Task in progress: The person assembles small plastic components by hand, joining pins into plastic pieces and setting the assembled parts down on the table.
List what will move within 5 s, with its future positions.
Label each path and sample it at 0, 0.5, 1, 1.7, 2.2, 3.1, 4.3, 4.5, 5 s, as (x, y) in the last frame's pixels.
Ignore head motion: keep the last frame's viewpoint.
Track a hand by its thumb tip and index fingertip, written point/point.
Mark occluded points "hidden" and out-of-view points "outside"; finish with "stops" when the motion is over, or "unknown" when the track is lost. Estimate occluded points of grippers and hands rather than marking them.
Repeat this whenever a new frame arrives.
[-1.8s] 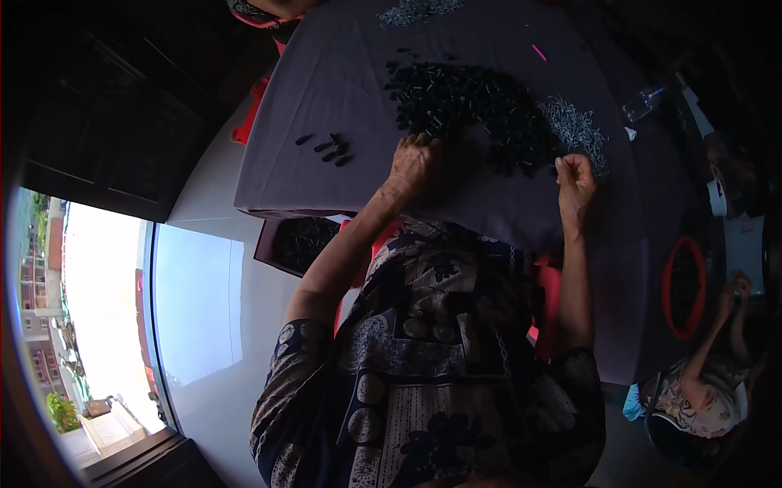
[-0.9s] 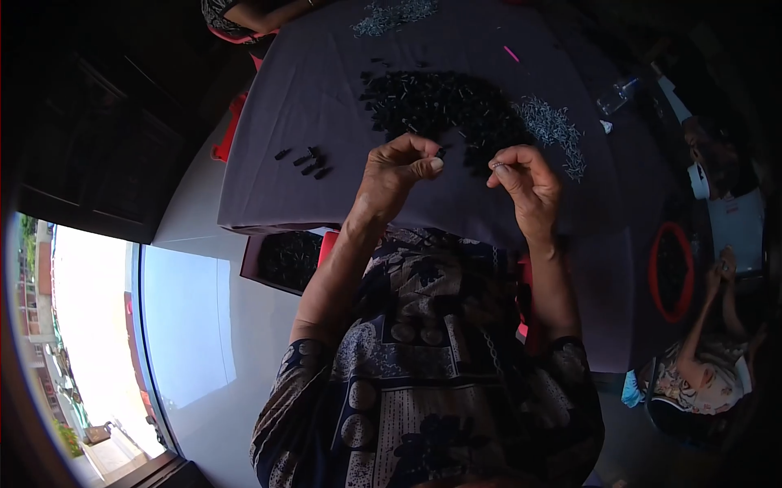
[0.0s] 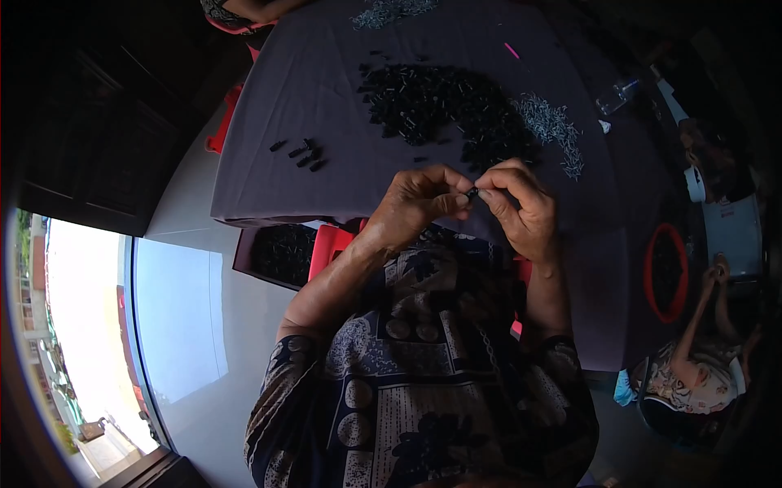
small black plastic piece: (470, 193) (441, 223) (458, 334) (461, 183) (466, 192) (471, 195) (469, 207) (475, 209) (479, 211)
small black plastic piece: (420, 159) (420, 159) (333, 184) (467, 173) (452, 187) (468, 196) (445, 208) (452, 211) (468, 210)
left hand: (474, 203)/(480, 196) (353, 251)/(362, 249) (362, 354)/(370, 349) (454, 211)/(451, 204) (453, 214)/(451, 211) (466, 222)/(462, 213) (445, 235)/(438, 227) (455, 231)/(454, 233) (468, 229)/(467, 229)
right hand: (494, 196)/(492, 189) (370, 284)/(357, 245) (351, 189)/(342, 183) (488, 180)/(485, 173) (471, 199)/(472, 190) (486, 212)/(487, 206) (463, 219)/(465, 211) (471, 220)/(471, 214) (486, 216)/(484, 211)

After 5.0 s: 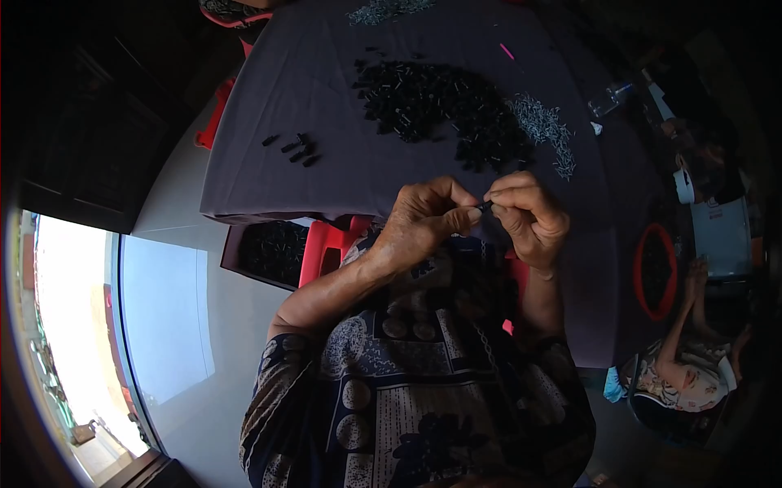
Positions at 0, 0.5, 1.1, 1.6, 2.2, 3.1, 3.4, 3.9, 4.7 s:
small black plastic piece: (481, 207) (474, 198) (544, 171) (577, 159) (377, 132) (289, 137) stops
small black plastic piece: (487, 205) (480, 193) (546, 169) (577, 159) hidden hidden hidden hidden hidden
small black plastic piece: hidden hidden hidden hidden hidden (522, 143) (503, 174) (471, 207) (347, 181)
small silver metal pin: hidden hidden hidden hidden hidden (572, 149) (516, 173) (478, 207) hidden
left hand: (487, 225)/(485, 225) (480, 216)/(480, 216) (577, 199)/(581, 198) (575, 175)/(571, 174) (392, 108)/(389, 96) (528, 157)/(524, 151) (510, 197)/(516, 184) (478, 230)/(480, 217) (348, 206)/(353, 184)
right hand: (506, 212)/(505, 206) (504, 207)/(501, 184) (565, 199)/(583, 200) (607, 179)/(608, 173) (621, 164)/(622, 162) (585, 158)/(585, 154) (539, 191)/(542, 185) (503, 223)/(496, 210) (423, 147)/(421, 142)

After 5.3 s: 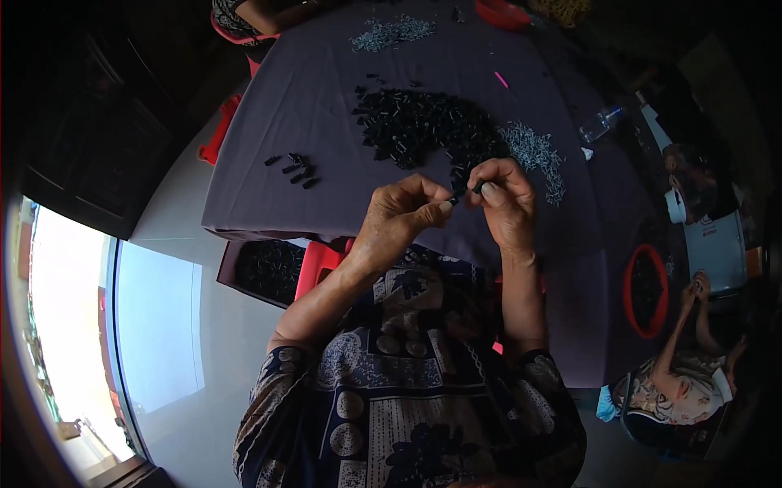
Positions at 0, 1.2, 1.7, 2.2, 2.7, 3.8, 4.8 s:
small black plastic piece: (453, 199) (448, 222) (450, 222) (453, 219) (449, 225) hidden hidden
small black plastic piece: (478, 187) (453, 220) (453, 221) (461, 214) (455, 220) hidden hidden
left hand: (457, 217)/(457, 213) (453, 238)/(453, 234) (457, 238)/(453, 236) (459, 231)/(458, 226) (452, 241)/(453, 238) (571, 214)/(572, 214) (431, 143)/(438, 137)
right hand: (496, 191)/(492, 181) (467, 222)/(466, 221) (466, 225)/(464, 222) (482, 226)/(479, 211) (468, 231)/(468, 218) (565, 219)/(577, 219) (579, 193)/(576, 180)

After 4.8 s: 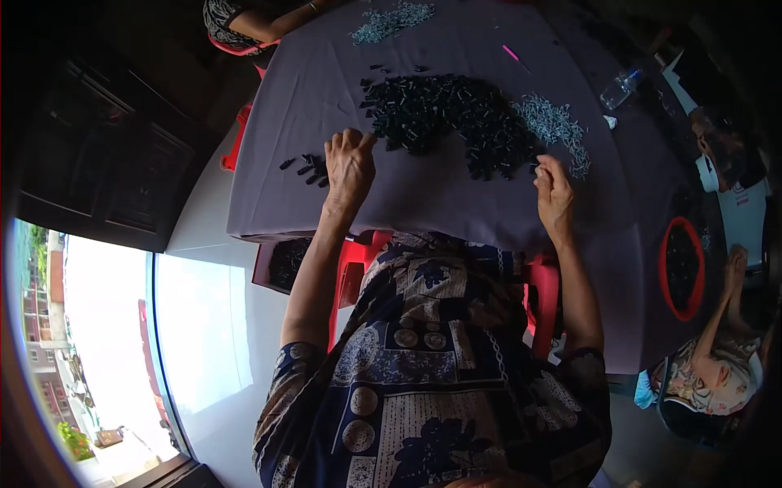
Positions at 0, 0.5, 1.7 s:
left hand: (373, 154)/(381, 147) (433, 137)/(440, 129) (465, 205)/(464, 199)
right hand: (553, 181)/(548, 166) (528, 210)/(523, 201) (514, 208)/(514, 200)

